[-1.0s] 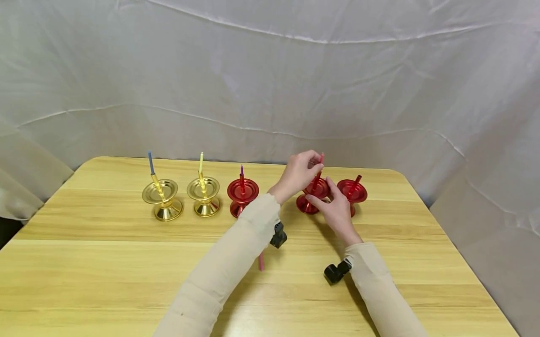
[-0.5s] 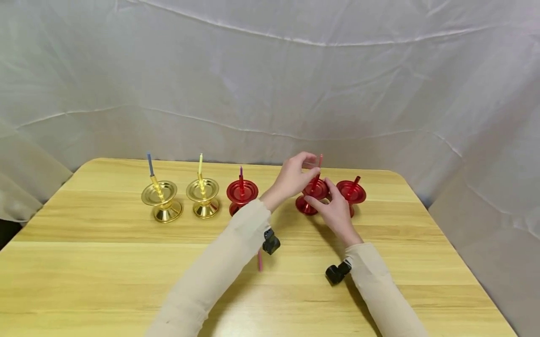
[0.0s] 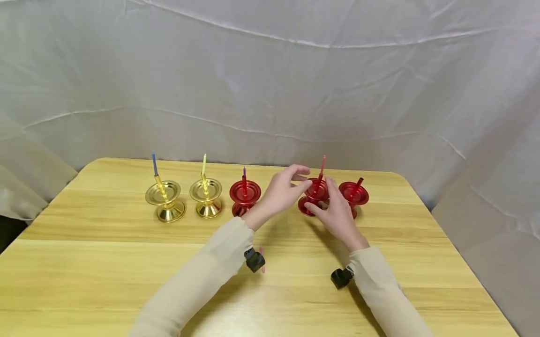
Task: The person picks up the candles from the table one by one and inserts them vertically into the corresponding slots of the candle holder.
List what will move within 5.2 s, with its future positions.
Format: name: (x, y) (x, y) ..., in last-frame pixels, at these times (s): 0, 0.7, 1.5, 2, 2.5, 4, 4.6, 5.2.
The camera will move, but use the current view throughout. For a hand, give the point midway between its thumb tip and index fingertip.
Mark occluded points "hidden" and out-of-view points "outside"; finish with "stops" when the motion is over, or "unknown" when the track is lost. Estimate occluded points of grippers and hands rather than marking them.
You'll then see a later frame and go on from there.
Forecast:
pink candle: (262, 260) (262, 260) (262, 260) (262, 263) (264, 256) (338, 193) (361, 171) (363, 167)
left hand: (312, 176) (279, 222) (259, 260) (264, 262) (260, 259) (341, 196) (366, 170) (367, 166)
right hand: (317, 189) (353, 191) (363, 195) (359, 193) (358, 193) stops

